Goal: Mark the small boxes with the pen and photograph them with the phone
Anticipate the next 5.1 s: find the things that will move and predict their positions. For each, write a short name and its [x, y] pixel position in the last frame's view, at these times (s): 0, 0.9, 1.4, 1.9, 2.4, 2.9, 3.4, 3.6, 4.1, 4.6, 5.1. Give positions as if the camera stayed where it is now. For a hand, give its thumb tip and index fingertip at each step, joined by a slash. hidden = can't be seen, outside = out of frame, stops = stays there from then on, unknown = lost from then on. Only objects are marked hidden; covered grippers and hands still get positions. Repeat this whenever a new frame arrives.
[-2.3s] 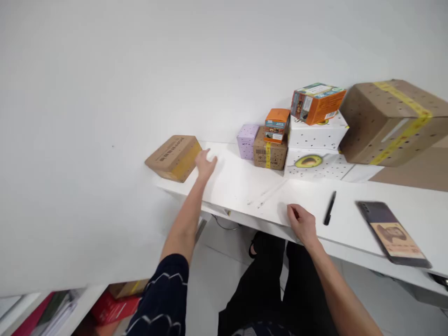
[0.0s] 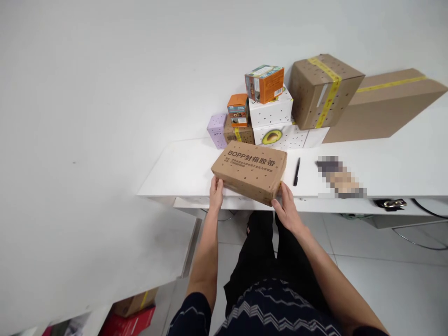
black pen: [297, 172] [297, 172] [297, 172] [297, 172] [297, 172] [297, 172] [297, 172] [296, 172] [317, 162] [294, 145] [290, 145]
right hand: [272, 200]/[280, 181] [283, 183]/[284, 170] [282, 187]/[284, 173] [281, 190]/[284, 174] [281, 189]/[285, 175] [287, 183]/[288, 170] [301, 176]/[298, 170] [301, 174]/[294, 171] [310, 162]/[310, 161] [273, 147]/[275, 147] [273, 148]/[274, 152]

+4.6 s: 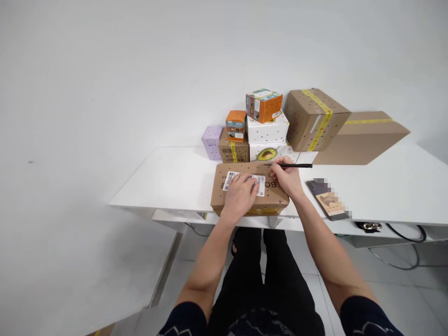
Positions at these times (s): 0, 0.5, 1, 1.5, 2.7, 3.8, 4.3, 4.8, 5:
flat brown cardboard box with BOPP print and shipping label: [250, 188] [249, 187] [249, 187] [250, 187] [249, 187] [241, 185] stops
black pen: [291, 165] [286, 165] [285, 165] [302, 169] [284, 188] stops
smartphone with picture on its case: [329, 200] [329, 200] [329, 200] [329, 200] [325, 193] [283, 185] [271, 186] stops
left hand: [258, 184]/[257, 181] [257, 184]/[257, 181] [257, 183]/[258, 181] [257, 183]/[257, 181] [257, 184]/[257, 181] [254, 188]/[258, 184] [250, 190]/[257, 185] stops
right hand: [270, 165]/[272, 165] [270, 167]/[271, 170] [270, 166]/[271, 170] [288, 160]/[286, 163] [313, 196]/[327, 188] [292, 176]/[267, 175] [281, 177]/[257, 176] stops

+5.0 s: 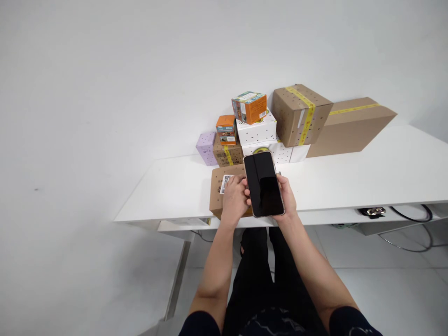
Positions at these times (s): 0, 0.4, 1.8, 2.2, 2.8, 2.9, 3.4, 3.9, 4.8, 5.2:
flat brown cardboard box with BOPP print and shipping label: [236, 188] [236, 188] [172, 195] [134, 189] [146, 166] stops
smartphone with picture on its case: [264, 184] [264, 183] [326, 192] stops
small purple dotted box: [206, 148] [206, 148] [206, 148] [206, 148] [206, 148] [206, 148] [203, 150] [209, 188] [250, 195] [250, 195]
left hand: [246, 192]/[252, 184] [245, 192]/[253, 186] [189, 196]/[182, 178] [155, 179]/[149, 173] [155, 173]/[140, 162] [176, 159]/[168, 152] [205, 146]/[197, 143] [207, 193]/[199, 184] [232, 198]/[232, 196] [231, 198]/[231, 196]
right hand: [272, 175]/[252, 174] [272, 173]/[251, 173] [283, 192]/[283, 185] [250, 200]/[251, 202] [250, 199]/[250, 204] [250, 199]/[250, 204] [253, 197]/[252, 202] [259, 195]/[255, 198] [275, 197]/[266, 192] [273, 203]/[267, 196]

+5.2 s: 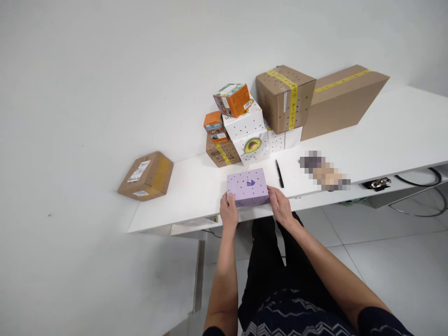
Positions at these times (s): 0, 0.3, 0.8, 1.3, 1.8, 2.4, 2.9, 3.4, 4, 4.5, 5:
black pen: [279, 174] [279, 174] [279, 174] [279, 174] [282, 175] [288, 163] [249, 155] [240, 158] [235, 159] [267, 176] [269, 181]
small purple dotted box: [248, 188] [248, 188] [246, 180] [241, 185] [241, 184] [243, 179] stops
left hand: [229, 194]/[231, 192] [229, 194]/[231, 193] [232, 196]/[230, 188] [230, 197]/[230, 189] [238, 193]/[237, 187] [240, 189]/[241, 182] stops
right hand: [271, 192]/[265, 187] [271, 192]/[266, 186] [259, 187]/[255, 171] [274, 174]/[278, 165] [282, 177]/[277, 179] [286, 160]/[286, 157] [238, 156]/[238, 163] [236, 160]/[237, 168] [235, 161]/[236, 167] [273, 170]/[268, 166] [290, 174]/[292, 162]

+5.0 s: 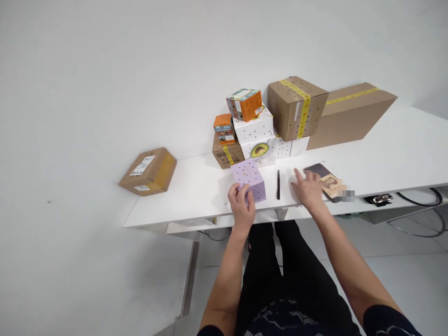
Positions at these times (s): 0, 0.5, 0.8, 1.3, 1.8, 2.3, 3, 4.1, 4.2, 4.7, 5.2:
smartphone with picture on its case: [328, 182] [320, 180] [308, 190] [246, 200] [248, 198] [268, 195] [321, 178] [323, 184] stops
small purple dotted box: [249, 181] [249, 183] [249, 182] [253, 178] [257, 175] [240, 175] [246, 180] [173, 173] stops
small orange printed box: [224, 129] [224, 129] [224, 129] [224, 129] [224, 129] [224, 129] [224, 129] [224, 129] [224, 129] [223, 124] [225, 170]
right hand: [294, 181]/[297, 170] [312, 185]/[323, 174] [314, 184]/[297, 181] [253, 188]/[230, 192] [255, 186]/[233, 189] [275, 184]/[254, 185] [313, 183]/[322, 176] [295, 183]/[293, 185] [295, 183]/[293, 185] [300, 182]/[297, 186] [302, 181]/[299, 187]

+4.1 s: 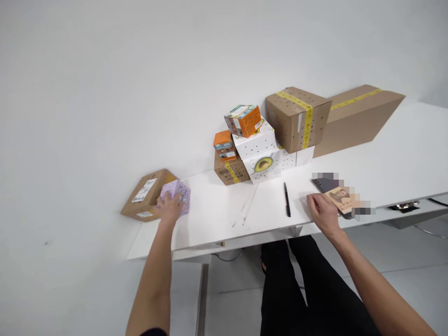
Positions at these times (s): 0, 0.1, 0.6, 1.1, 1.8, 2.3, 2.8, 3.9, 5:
black pen: [287, 200] [287, 200] [287, 200] [287, 200] [287, 200] [291, 202] [291, 201] [322, 199] [323, 197]
small orange printed box: [225, 146] [225, 146] [224, 141] [231, 191] [268, 211] [268, 211] [268, 211] [274, 203] [270, 199]
left hand: [182, 201]/[179, 194] [180, 198]/[177, 191] [234, 152]/[220, 136] [244, 207]/[231, 193] [257, 236]/[247, 219] unknown
right hand: [309, 197]/[306, 199] [309, 197]/[306, 199] [314, 196]/[310, 200] [316, 195]/[313, 201] [304, 196]/[299, 191] [292, 198]/[287, 198] [294, 198]/[289, 197] [305, 193]/[302, 191] [305, 192]/[301, 191]

